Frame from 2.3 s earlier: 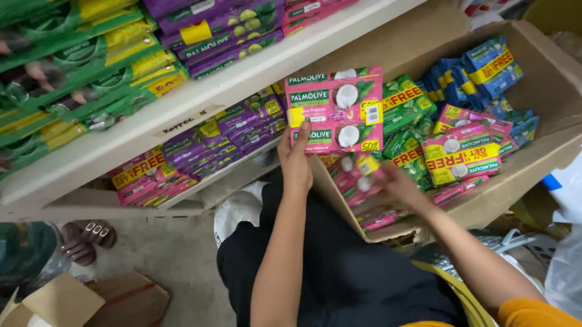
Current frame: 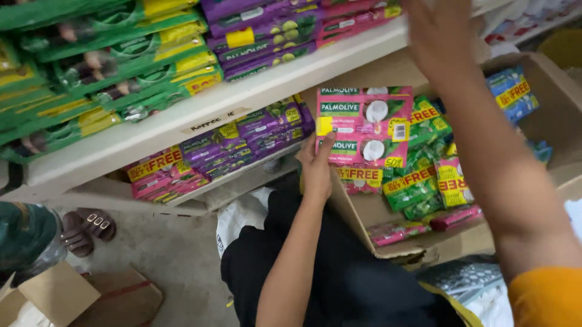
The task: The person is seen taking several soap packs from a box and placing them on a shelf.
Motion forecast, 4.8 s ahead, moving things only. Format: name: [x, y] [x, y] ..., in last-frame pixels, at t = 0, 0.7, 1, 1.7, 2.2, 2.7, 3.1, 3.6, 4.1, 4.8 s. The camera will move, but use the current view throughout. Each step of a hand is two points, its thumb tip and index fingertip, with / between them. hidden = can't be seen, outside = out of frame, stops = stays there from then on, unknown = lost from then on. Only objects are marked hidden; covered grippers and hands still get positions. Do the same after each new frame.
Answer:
pink Palmolive pack with yellow tape: [364, 125] [387, 127] [397, 133] [403, 159] hidden outside outside stops
pink Palmolive pack with FREE banner: [358, 178] [358, 178] [358, 178] [358, 178] [358, 178] [358, 178] [358, 178] [358, 178] [358, 178] [397, 172]
left hand: [330, 135]/[332, 127] [358, 144]/[355, 136] [365, 148]/[359, 136] [371, 159]/[367, 147] [355, 149]/[366, 141] [356, 152]/[365, 146] [359, 156]/[366, 150] [361, 160]/[366, 152] [377, 160]/[373, 148] [376, 174]/[366, 170]
right hand: [414, 5]/outside [416, 144]/[423, 124] [424, 146]/[432, 123] [425, 159]/[432, 138] outside outside outside [396, 174]/[389, 165] [382, 188]/[379, 172] [441, 157]/[430, 145]

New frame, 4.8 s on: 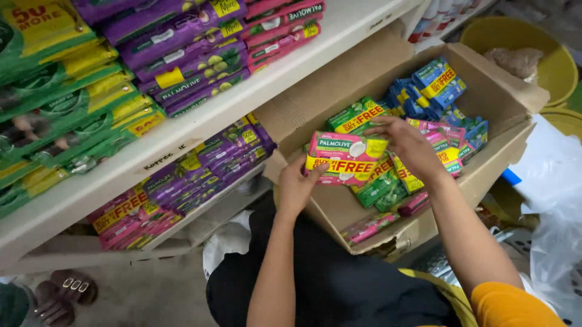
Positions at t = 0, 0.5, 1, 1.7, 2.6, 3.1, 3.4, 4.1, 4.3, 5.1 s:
pink Palmolive pack with FREE banner: [346, 159] [323, 136] [308, 131] [300, 135] [302, 134] [303, 132] [343, 67] outside outside outside
pink Palmolive pack with FREE banner: [436, 156] [436, 156] [412, 145] outside outside outside stops
left hand: [327, 165]/[318, 163] [306, 148]/[296, 147] [281, 137]/[287, 132] [274, 142]/[279, 136] [277, 138]/[281, 131] [277, 142]/[282, 136] [279, 137]/[295, 132] [299, 142]/[304, 139] stops
right hand: [380, 136]/[370, 127] [432, 145]/[435, 116] [420, 134]/[430, 129] outside outside [336, 130]/[335, 116] [392, 68]/[385, 68] outside outside outside

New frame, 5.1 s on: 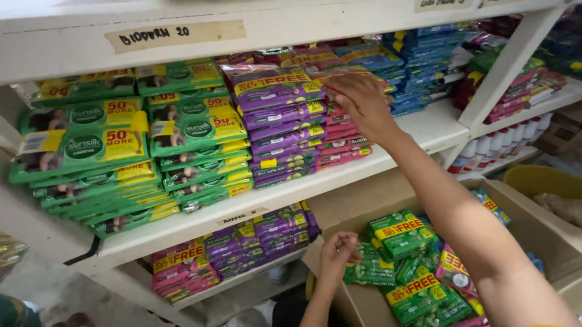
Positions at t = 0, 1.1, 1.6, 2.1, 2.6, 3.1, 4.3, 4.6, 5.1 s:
pink Palmolive pack with FREE banner: [355, 86] [387, 102] stops
pink Palmolive pack with FREE banner: hidden outside outside [399, 309] [365, 238] [376, 235] [377, 239] [388, 274] [403, 243]
pink Palmolive pack with FREE banner: [457, 271] [457, 271] [457, 271] [457, 271] [470, 264] [461, 261] [430, 243] [409, 242] [430, 248]
left hand: [352, 238]/[354, 236] [372, 271]/[366, 268] outside/[381, 317] [392, 318]/[388, 295] [350, 243]/[360, 238] [373, 261]/[363, 233] [371, 255]/[368, 246] [357, 250]/[367, 244] [410, 274]/[379, 239]
right hand: [338, 98]/[329, 82] [425, 300]/[424, 283] [421, 295]/[421, 277] [434, 282]/[431, 269] [464, 271]/[473, 254] [469, 271]/[490, 242] [442, 264]/[440, 246] [443, 255]/[436, 244] [460, 260]/[458, 253]

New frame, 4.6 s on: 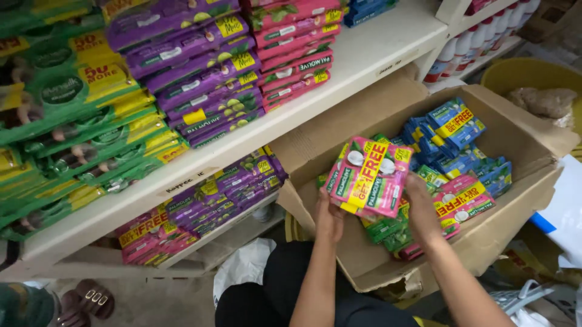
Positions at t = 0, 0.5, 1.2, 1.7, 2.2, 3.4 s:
pink Palmolive pack with FREE banner: [356, 207] [366, 175] [349, 176] [358, 180] [356, 180] [360, 171]
pink Palmolive pack with FREE banner: [369, 175] [388, 180] [422, 103] [366, 57] [393, 33] hidden
left hand: [322, 190]/[333, 182] [373, 207]/[342, 175] [338, 191]/[330, 180] [342, 195]/[334, 181] [341, 195]/[333, 181] [344, 188]/[335, 175]
right hand: [406, 182]/[400, 171] [421, 186]/[420, 178] [469, 109]/[475, 96] [397, 52]/[402, 42] [445, 22]/[444, 14] unknown

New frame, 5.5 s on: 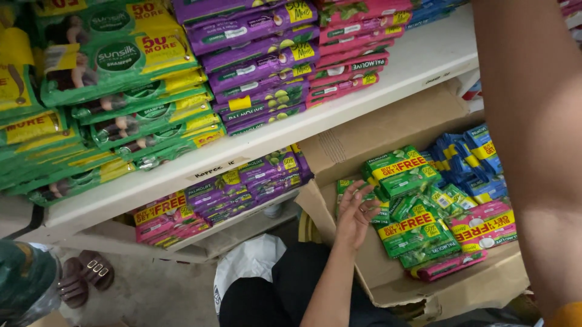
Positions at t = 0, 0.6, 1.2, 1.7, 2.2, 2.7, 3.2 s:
pink Palmolive pack with FREE banner: [484, 227] [484, 227] [484, 227] [475, 229] [468, 212] [379, 204] [363, 197]
pink Palmolive pack with FREE banner: [451, 265] [451, 265] [451, 265] [451, 265] [451, 265] [421, 274] [400, 253]
left hand: [357, 194]/[361, 183] [359, 192]/[363, 181] [358, 195]/[360, 186] [372, 203]/[368, 194] [389, 230]/[382, 203] [359, 204]/[356, 193] [342, 197]/[346, 192]

